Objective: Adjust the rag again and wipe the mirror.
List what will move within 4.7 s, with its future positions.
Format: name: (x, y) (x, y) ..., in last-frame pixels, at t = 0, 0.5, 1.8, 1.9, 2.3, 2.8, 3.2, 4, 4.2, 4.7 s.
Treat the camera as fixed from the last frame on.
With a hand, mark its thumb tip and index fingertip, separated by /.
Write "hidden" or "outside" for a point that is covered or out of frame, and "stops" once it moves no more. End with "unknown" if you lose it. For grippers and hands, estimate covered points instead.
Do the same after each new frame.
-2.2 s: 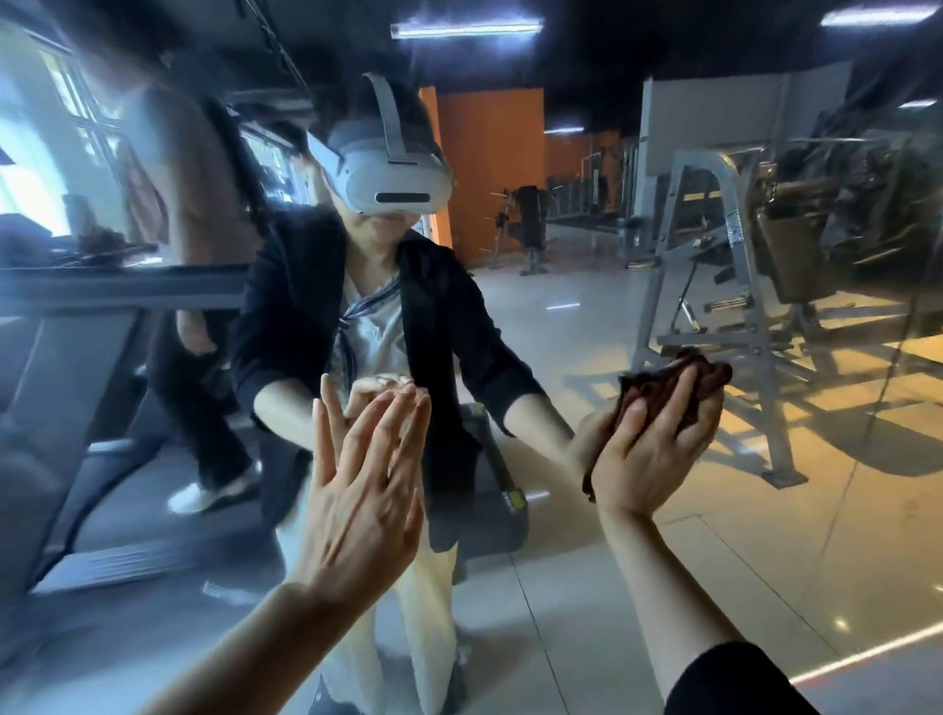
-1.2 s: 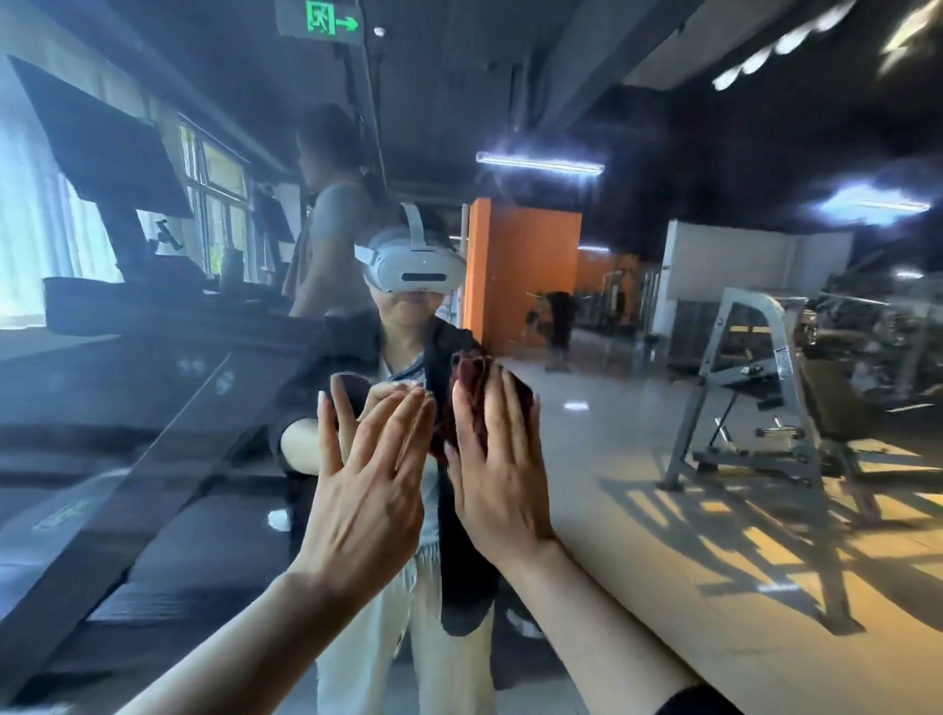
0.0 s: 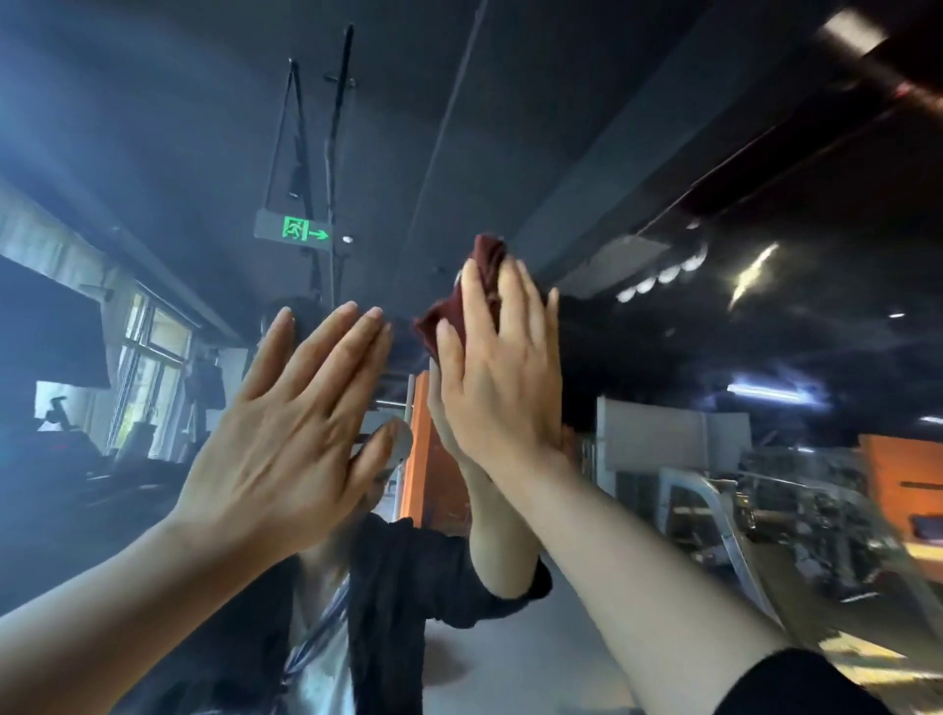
dark red rag: (471, 295) (625, 284) (463, 220) (457, 206) (159, 198) (246, 223) (392, 315) (373, 460) (331, 468) (374, 607)
left hand: (395, 410)/(372, 325) (391, 417)/(371, 330) (133, 352)/(137, 262) (107, 351)/(106, 258) (119, 364)/(101, 256) (116, 365)/(99, 259) (109, 378)/(94, 263) (249, 665)/(212, 484) (260, 703)/(204, 502) (269, 685)/(202, 502)
right hand: (457, 315)/(483, 264) (609, 291)/(638, 264) (449, 238)/(480, 198) (428, 221)/(476, 191) (153, 244)/(176, 176) (206, 253)/(282, 207) (358, 342)/(411, 294) (340, 512)/(369, 430) (352, 517)/(329, 438) (381, 655)/(356, 569)

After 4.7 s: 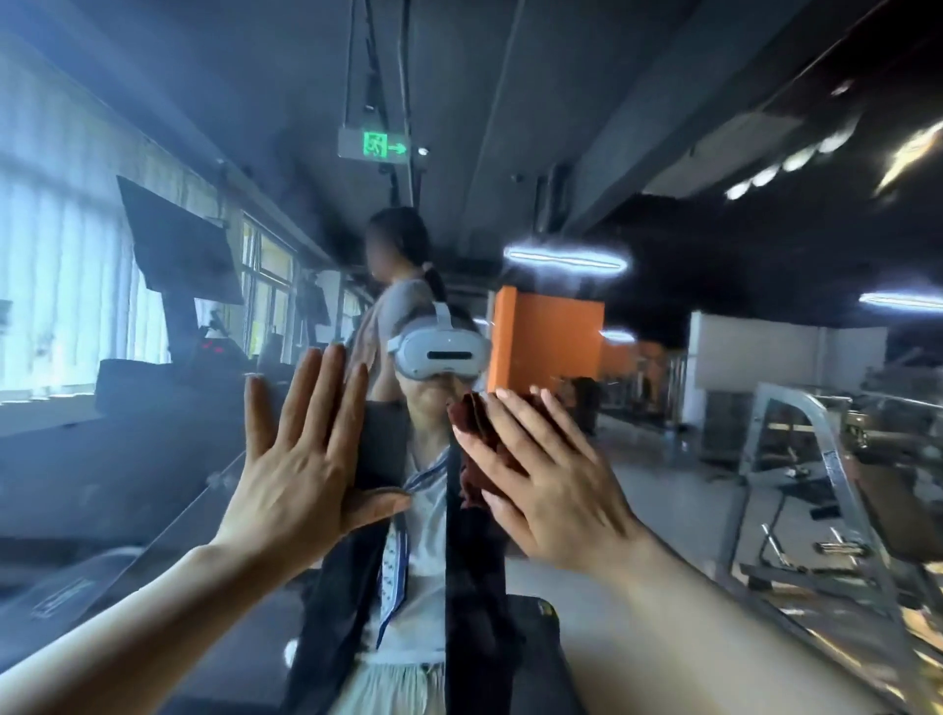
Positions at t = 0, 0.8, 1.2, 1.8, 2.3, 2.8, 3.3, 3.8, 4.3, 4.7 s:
dark red rag: (479, 442) (503, 329) (344, 614) (319, 605) (359, 573) (374, 530) (358, 405) (351, 405) (210, 603) (200, 539)
left hand: (411, 481)/(354, 362) (331, 499)/(308, 394) (222, 508)/(209, 426) (219, 515)/(209, 430) (218, 514)/(204, 430) (217, 515)/(203, 432) (215, 515)/(204, 435) (150, 492)/(150, 411) (117, 490)/(103, 406) (113, 492)/(103, 407)
right hand: (486, 474)/(464, 416) (485, 354)/(512, 298) (355, 658)/(313, 607) (306, 642)/(313, 575) (340, 614)/(360, 550) (350, 563)/(379, 502) (330, 431)/(373, 377) (335, 411)/(366, 353) (229, 643)/(169, 592) (189, 579)/(186, 514)

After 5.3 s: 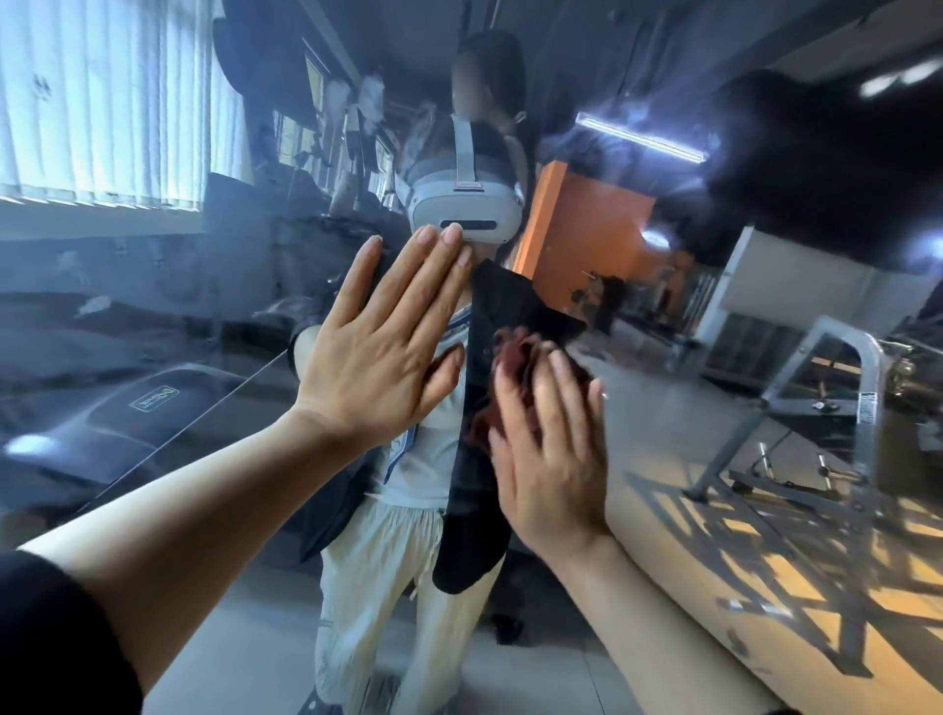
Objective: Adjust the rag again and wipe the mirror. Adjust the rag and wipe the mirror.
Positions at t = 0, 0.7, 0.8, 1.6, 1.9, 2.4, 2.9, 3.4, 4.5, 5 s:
dark red rag: (522, 383) (540, 110) (559, 158) (809, 44) outside outside (820, 158) (883, 210) outside outside
left hand: (463, 331)/(454, 238) (461, 105)/outside (477, 103)/outside outside outside outside (862, 37)/outside (754, 202)/(797, 201) outside outside
right hand: (499, 414)/(514, 357) (514, 138)/(532, 66) (570, 187)/(571, 121) (800, 59)/(829, 2) outside outside outside outside outside outside

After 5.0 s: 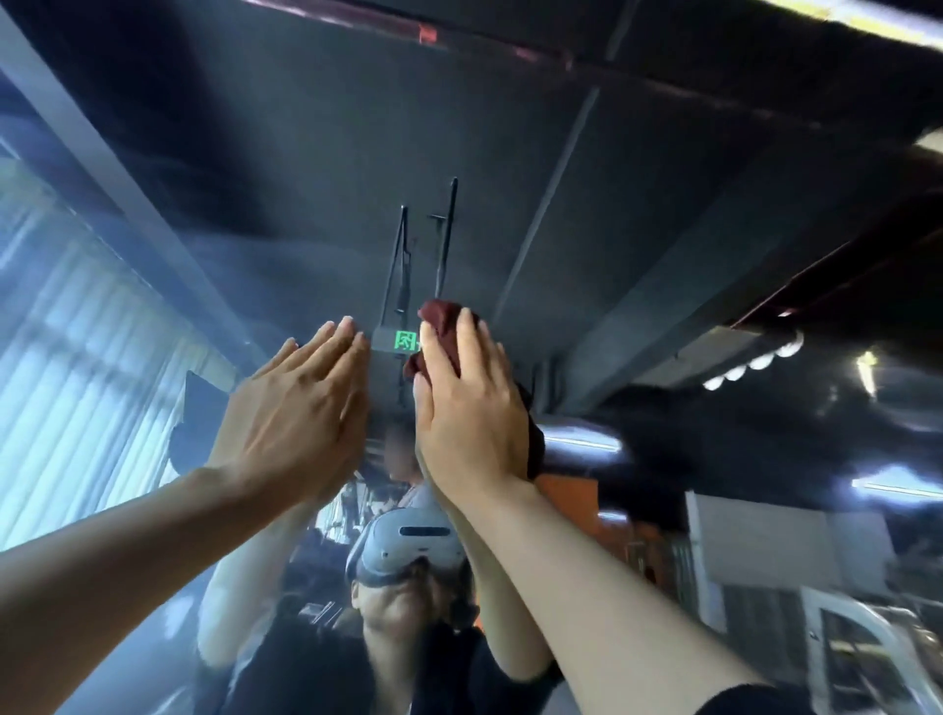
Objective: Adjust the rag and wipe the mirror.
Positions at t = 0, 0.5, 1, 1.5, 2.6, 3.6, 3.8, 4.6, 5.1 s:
dark red rag: (445, 342) (669, 354) (374, 265) (514, 343) (450, 346) (355, 470) (425, 436) outside outside
left hand: (365, 386)/(356, 344) (359, 388)/(354, 348) (344, 391)/(364, 342) (358, 405)/(361, 357) (358, 482)/(362, 418) (237, 605)/(240, 490) outside/(178, 566) outside outside
right hand: (424, 374)/(432, 332) (649, 368)/(671, 328) (356, 288)/(366, 239) (519, 381)/(513, 335) (427, 407)/(447, 347) (359, 531)/(366, 455) (429, 479)/(429, 417) outside outside

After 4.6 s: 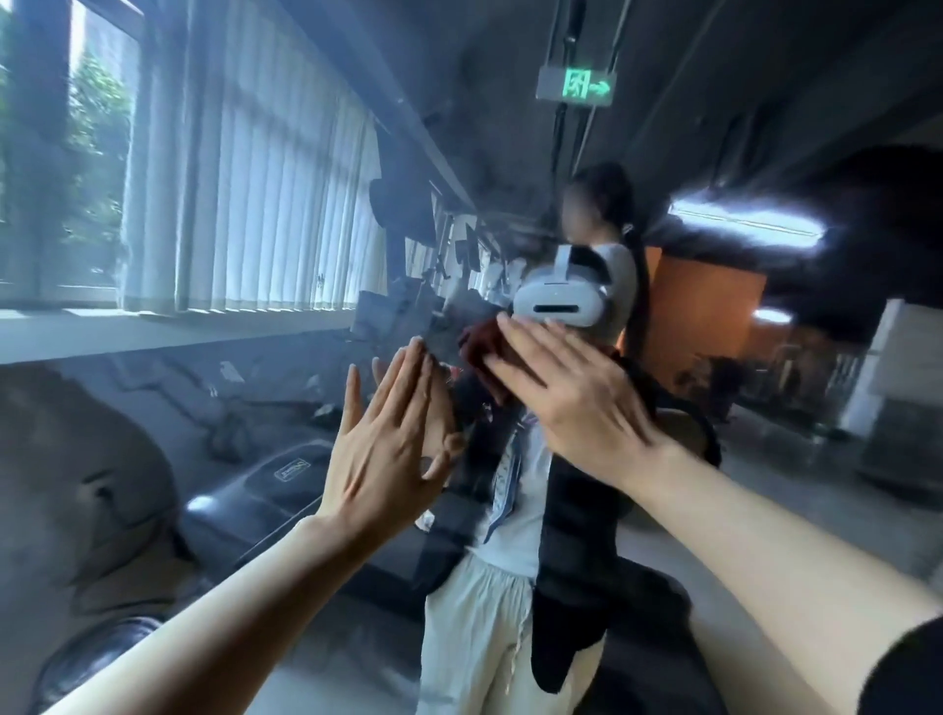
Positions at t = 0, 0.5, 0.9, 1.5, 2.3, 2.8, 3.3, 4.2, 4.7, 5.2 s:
dark red rag: (489, 351) (434, 417) (462, 497) (468, 566) (582, 472) (637, 500) (632, 606) (481, 526) (435, 524) (524, 619)
left hand: (450, 440)/(424, 353) (413, 510)/(380, 415) (408, 523)/(383, 425) (403, 608)/(384, 497) (482, 668)/(481, 543) outside/(489, 605) outside/(487, 643) (335, 643)/(360, 546) (289, 616)/(329, 530) (282, 621)/(326, 534)
right hand: (549, 359)/(502, 334) (476, 423)/(442, 408) (459, 506)/(432, 485) (453, 581)/(438, 565) (607, 505)/(578, 467) (656, 528)/(637, 485) (652, 637)/(628, 596) (489, 552)/(482, 520) (425, 552)/(447, 517) (499, 615)/(553, 608)

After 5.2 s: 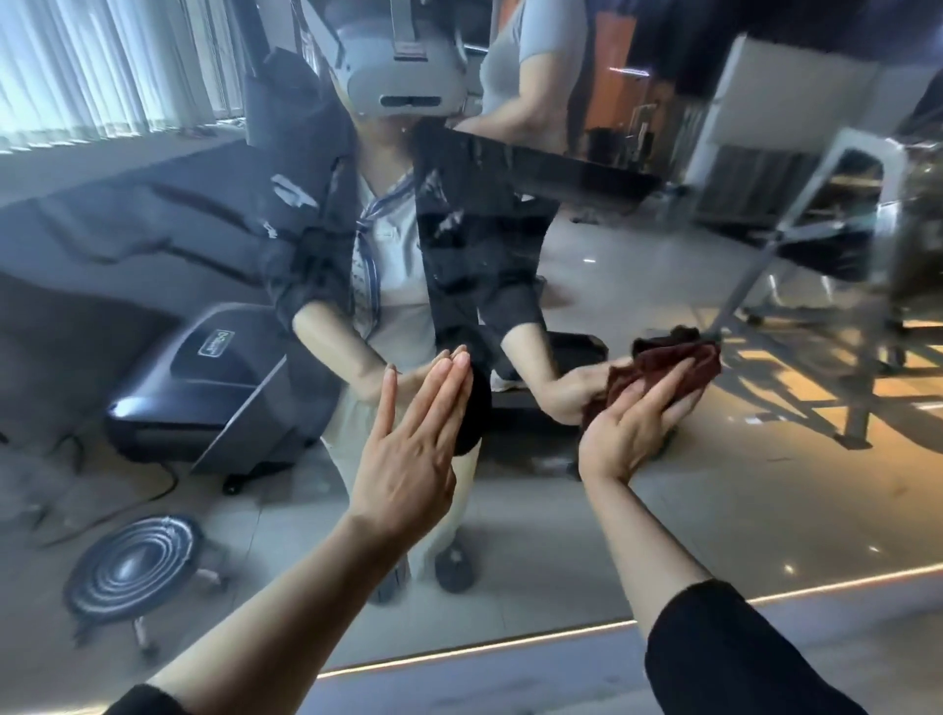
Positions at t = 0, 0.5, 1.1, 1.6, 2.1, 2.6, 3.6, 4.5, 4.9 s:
dark red rag: (660, 377) (642, 238) (531, 199) (565, 85) outside outside outside outside outside
left hand: (435, 455)/(459, 365) (446, 404)/(434, 326) (412, 355)/(397, 286) (393, 315)/(380, 227) (363, 210)/(359, 127) outside outside outside outside
right hand: (640, 381)/(680, 362) (617, 261)/(658, 226) (524, 240)/(544, 188) (537, 134)/(580, 72) (537, 34)/outside outside outside outside outside

